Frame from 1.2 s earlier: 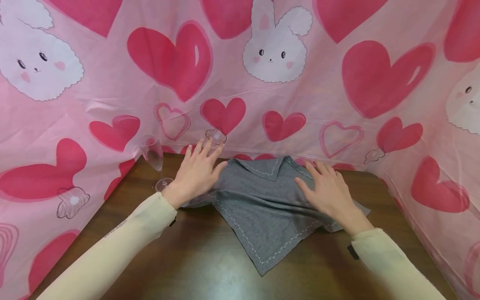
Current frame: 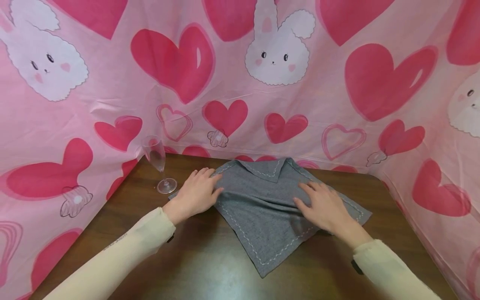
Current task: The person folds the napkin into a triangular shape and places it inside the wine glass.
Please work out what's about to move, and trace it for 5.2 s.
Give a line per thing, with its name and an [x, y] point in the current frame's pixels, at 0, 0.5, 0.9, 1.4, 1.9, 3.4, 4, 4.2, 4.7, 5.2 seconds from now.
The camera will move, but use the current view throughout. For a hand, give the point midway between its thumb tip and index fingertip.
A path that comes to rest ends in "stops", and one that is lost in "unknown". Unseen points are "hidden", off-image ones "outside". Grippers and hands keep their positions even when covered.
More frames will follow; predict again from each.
left hand: [222, 186] [222, 205] [223, 211] [224, 216] [227, 220] [230, 215] [227, 216] [227, 215] [226, 213] [226, 211]
right hand: [298, 194] [297, 215] [296, 231] [295, 243] [298, 251] [296, 235] [295, 232] [297, 229] [302, 227] [305, 227]

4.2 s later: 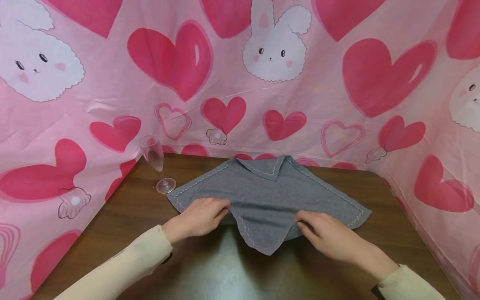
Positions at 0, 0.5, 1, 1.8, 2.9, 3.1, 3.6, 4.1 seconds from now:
left hand: [226, 214] [225, 212] [225, 210] [227, 209] [235, 214] [237, 217] [239, 218] [242, 209]
right hand: [297, 228] [301, 225] [304, 225] [310, 225] [306, 210] [308, 214] stops

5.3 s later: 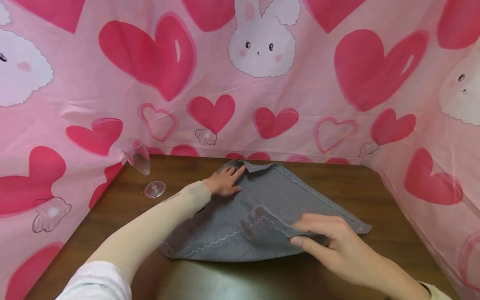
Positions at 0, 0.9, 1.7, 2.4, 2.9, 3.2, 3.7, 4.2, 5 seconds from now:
left hand: [244, 178] [249, 187] [191, 258] [193, 261] [179, 258] [181, 245] [182, 222] [188, 214] [176, 221]
right hand: [292, 245] [293, 249] [288, 244] [297, 227] [287, 208] [275, 187] [263, 166] [262, 162] [257, 165]

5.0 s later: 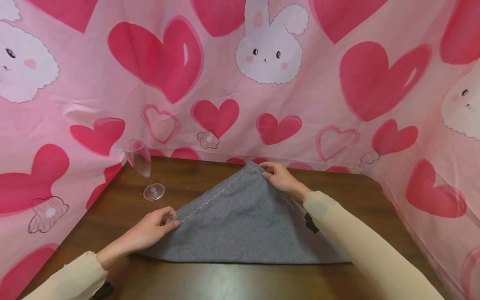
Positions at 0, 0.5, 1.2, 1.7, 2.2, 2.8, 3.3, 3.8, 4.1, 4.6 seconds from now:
left hand: [177, 225] [174, 227] [173, 220] [162, 235] [156, 230] [156, 228] [158, 232] [154, 235] [153, 235] [149, 231]
right hand: [260, 170] [260, 170] [260, 168] [280, 193] unknown

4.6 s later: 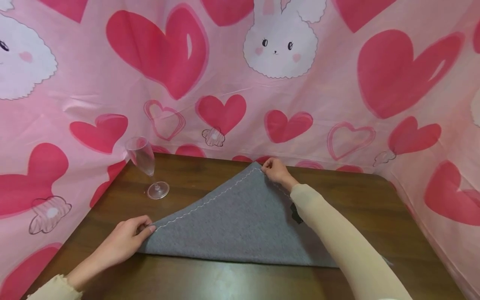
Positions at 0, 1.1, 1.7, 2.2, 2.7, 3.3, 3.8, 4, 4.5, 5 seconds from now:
left hand: [152, 233] [151, 234] [145, 243] [137, 246] [132, 243] [131, 243] [128, 244] stops
right hand: [264, 170] [259, 175] [262, 176] [258, 172] [260, 170] [261, 169] [258, 166] [259, 166] [259, 167] [282, 191]

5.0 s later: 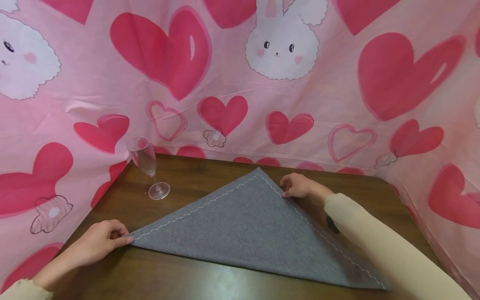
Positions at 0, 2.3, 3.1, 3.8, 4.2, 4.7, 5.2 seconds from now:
left hand: [126, 242] [134, 238] [206, 224] [214, 227] [214, 228] [222, 223] [237, 217]

